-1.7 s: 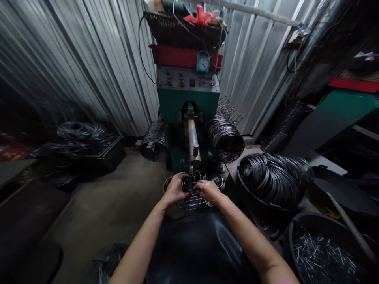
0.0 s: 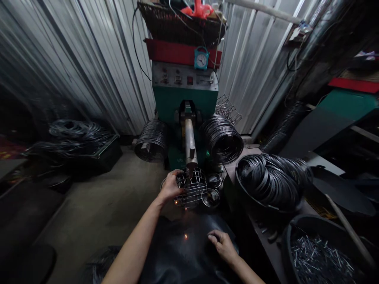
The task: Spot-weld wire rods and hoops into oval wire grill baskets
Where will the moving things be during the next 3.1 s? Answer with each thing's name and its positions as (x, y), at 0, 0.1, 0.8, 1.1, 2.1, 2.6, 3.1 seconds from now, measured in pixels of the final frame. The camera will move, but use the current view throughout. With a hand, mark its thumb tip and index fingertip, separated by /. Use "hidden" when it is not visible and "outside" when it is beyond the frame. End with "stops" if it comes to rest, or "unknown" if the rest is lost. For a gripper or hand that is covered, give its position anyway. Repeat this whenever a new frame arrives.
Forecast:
round wire grid basket frame: (191, 190) (192, 190) (186, 193) (183, 196) (169, 207) (164, 208) (157, 214)
welded wire hoop basket: (191, 181) (192, 180) (187, 179) (187, 172) outside outside outside
left hand: (184, 190)/(183, 173) (184, 190)/(183, 173) (185, 167)/(181, 171) (175, 162)/(176, 161) (59, 264)/(62, 261) unknown
right hand: (209, 235)/(206, 240) (209, 234)/(206, 239) (193, 166)/(192, 169) unknown

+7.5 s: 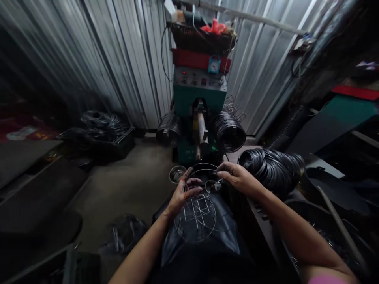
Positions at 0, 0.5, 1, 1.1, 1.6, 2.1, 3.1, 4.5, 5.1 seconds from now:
large wire hoop: (205, 173) (192, 206) (195, 216) (192, 213) (195, 213) (192, 214) (195, 217) stops
left hand: (198, 186)/(188, 166) (177, 198)/(176, 191) (179, 202)/(179, 199) (177, 198)/(176, 196) (180, 195)/(179, 194) (175, 196)/(174, 195) (178, 209)/(178, 205) (181, 242)/(174, 211) (187, 239)/(175, 212)
right hand: (217, 173)/(217, 175) (205, 186)/(207, 184) (210, 197)/(210, 199) (210, 198)/(210, 201) (212, 192)/(210, 191) (211, 198)/(208, 198) (213, 205)/(211, 203) (215, 222)/(209, 204) (211, 229)/(210, 203)

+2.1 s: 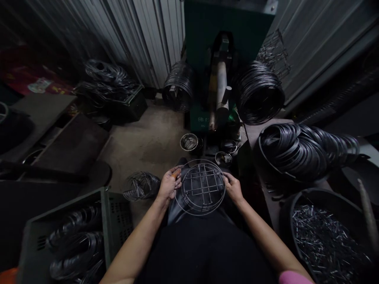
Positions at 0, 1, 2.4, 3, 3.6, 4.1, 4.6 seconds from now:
left hand: (183, 169)/(183, 167) (186, 179)/(187, 175) (188, 207)/(183, 179) (194, 205)/(183, 181) (183, 178)/(181, 171) (189, 181)/(189, 173) (191, 201)/(186, 176)
right hand: (222, 176)/(218, 174) (224, 182)/(221, 179) (222, 198)/(219, 179) (218, 202)/(220, 178) (227, 183)/(225, 177) (222, 182)/(219, 175) (221, 184)/(219, 176)

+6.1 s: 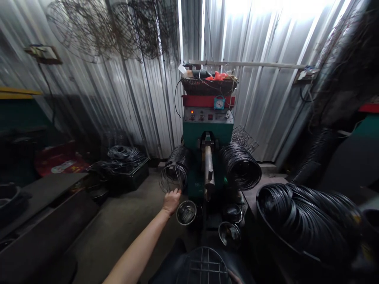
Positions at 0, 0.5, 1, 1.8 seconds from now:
thin wire hoops: (171, 179) (173, 177) (149, 171) (200, 276)
left hand: (178, 196)/(181, 192) (180, 191)/(182, 189) (140, 166)/(141, 170) (182, 263)/(179, 249)

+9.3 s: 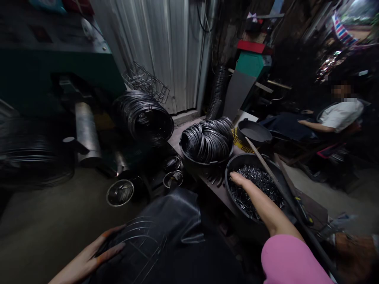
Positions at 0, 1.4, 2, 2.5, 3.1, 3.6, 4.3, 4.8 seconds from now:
round wire grid basket frame: (135, 251) (132, 255) (133, 255) (100, 252) (107, 235) (116, 214) (132, 204) (131, 208)
handful of short wire rods: hidden (232, 179) (234, 182) (178, 193) (183, 188) (187, 187) (144, 196) (140, 210)
left hand: (119, 239)/(125, 227) (113, 249)/(121, 232) (115, 245)/(120, 230) (85, 259)/(69, 237) (100, 251)/(79, 232) (110, 227)/(90, 212) (130, 217)/(118, 200) (128, 220)/(116, 201)
right hand: (231, 178)/(230, 179) (229, 173)/(233, 175) (231, 174)/(235, 175) (177, 193)/(179, 190) (180, 183)/(182, 182) (179, 190)/(181, 188) (142, 203)/(138, 198) (135, 216)/(127, 218)

